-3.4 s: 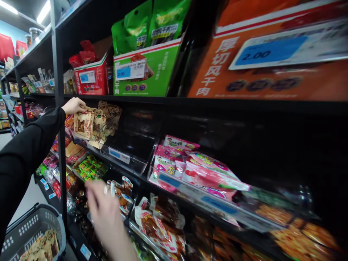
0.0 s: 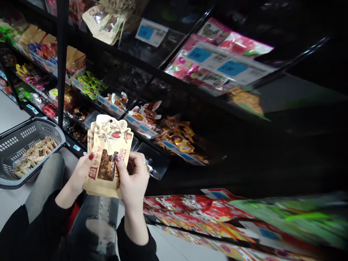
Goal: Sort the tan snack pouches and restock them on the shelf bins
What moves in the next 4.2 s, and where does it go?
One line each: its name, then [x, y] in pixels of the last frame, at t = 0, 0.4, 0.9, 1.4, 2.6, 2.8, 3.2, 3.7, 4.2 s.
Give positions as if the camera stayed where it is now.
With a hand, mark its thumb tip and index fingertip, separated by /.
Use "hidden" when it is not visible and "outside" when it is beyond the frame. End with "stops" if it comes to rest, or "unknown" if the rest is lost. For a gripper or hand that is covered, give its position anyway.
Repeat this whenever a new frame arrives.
stack of tan snack pouches: [108, 158] [107, 159] [94, 156] [97, 159] [106, 166] [107, 165] [110, 168] [107, 164] [100, 160]
tan snack pouch: hidden hidden [161, 173] [155, 168] [138, 163] [136, 162] hidden hidden hidden
tan snack pouch: hidden hidden hidden hidden hidden hidden hidden [109, 164] [159, 154]
left hand: [98, 154]/[108, 154] [105, 158]/[105, 157] [86, 146]/[91, 144] [87, 147]/[92, 142] [97, 153]/[102, 148] [97, 153]/[101, 149] [103, 155]/[107, 154] [102, 154]/[106, 156] [100, 158]/[94, 139]
right hand: [119, 155]/[120, 157] [117, 156]/[117, 159] [141, 159]/[147, 167] [137, 152]/[140, 160] unknown

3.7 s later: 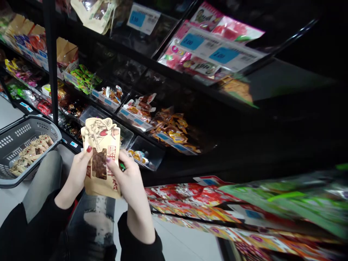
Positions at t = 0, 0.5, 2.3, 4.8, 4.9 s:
stack of tan snack pouches: [102, 157] [95, 154] [100, 158] [103, 157] [103, 157]
tan snack pouch: [103, 157] [152, 145] hidden hidden hidden
left hand: [96, 147]/[101, 150] [94, 152]/[87, 133] [97, 158]/[96, 147] [91, 150]/[95, 145] [92, 151]/[95, 146]
right hand: [107, 158]/[107, 165] [142, 149]/[138, 151] [110, 145]/[110, 148] unknown

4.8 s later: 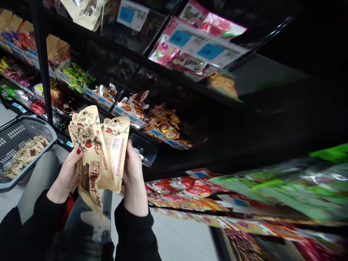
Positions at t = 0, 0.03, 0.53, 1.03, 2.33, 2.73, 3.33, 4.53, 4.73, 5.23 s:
stack of tan snack pouches: [97, 156] [97, 156] [95, 163] [85, 144] [105, 162] [101, 159] [94, 159] [83, 144] [86, 146] [85, 153]
tan snack pouch: hidden hidden hidden hidden hidden hidden hidden hidden [89, 146] [138, 148]
left hand: [84, 149]/[88, 144] [85, 150]/[89, 145] [92, 155]/[93, 157] [84, 146]/[86, 146] [89, 149]/[90, 133] [90, 149]/[90, 136] [92, 161]/[92, 153] [91, 152]/[88, 146] [77, 148]/[92, 142] [85, 149]/[85, 138]

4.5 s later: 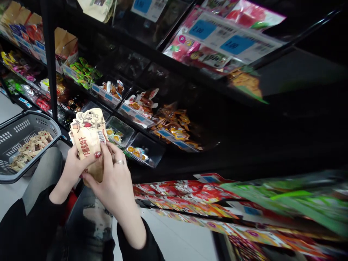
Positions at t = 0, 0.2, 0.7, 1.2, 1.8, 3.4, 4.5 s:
stack of tan snack pouches: [90, 141] [92, 144] [91, 151] [88, 148] [102, 156] [96, 143] [92, 144]
tan snack pouch: hidden [96, 144] [146, 149] [148, 147] [126, 149] hidden hidden
tan snack pouch: hidden hidden hidden hidden hidden [98, 143] [146, 141]
left hand: [98, 150]/[94, 144] [84, 145]/[99, 139] [91, 147]/[91, 135] [83, 141]/[73, 120] [98, 155]/[98, 142] [101, 152]/[96, 142] [85, 142]/[87, 137]
right hand: [87, 171]/[101, 142] [89, 171]/[107, 136] [165, 161]/[142, 137] [171, 156]/[151, 132] [128, 154]/[118, 148] [81, 171]/[113, 140] [146, 150]/[143, 144]

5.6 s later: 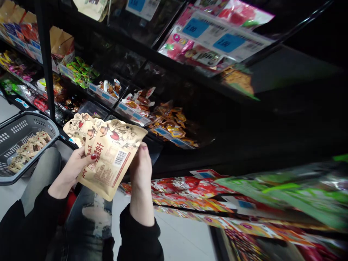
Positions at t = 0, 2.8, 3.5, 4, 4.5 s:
stack of tan snack pouches: [102, 151] [102, 151] [90, 142] [101, 154] [99, 153]
tan snack pouch: hidden [109, 160] [154, 175] hidden hidden
left hand: [100, 156]/[98, 152] [102, 157]/[102, 162] [93, 154]/[92, 138] [100, 166]/[93, 134] [99, 166]/[100, 153]
right hand: [136, 147]/[126, 144] [115, 153]/[121, 143] [137, 153]/[145, 155] unknown

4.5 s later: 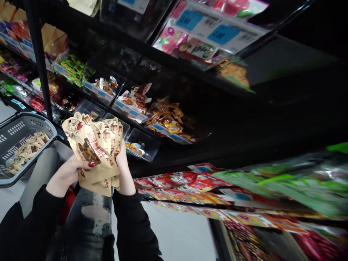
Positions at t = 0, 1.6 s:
stack of tan snack pouches: [95, 152] [81, 141]
left hand: [95, 165]/[96, 151] [82, 144]/[79, 138]
right hand: [109, 133]/[108, 136] [99, 150]/[103, 158]

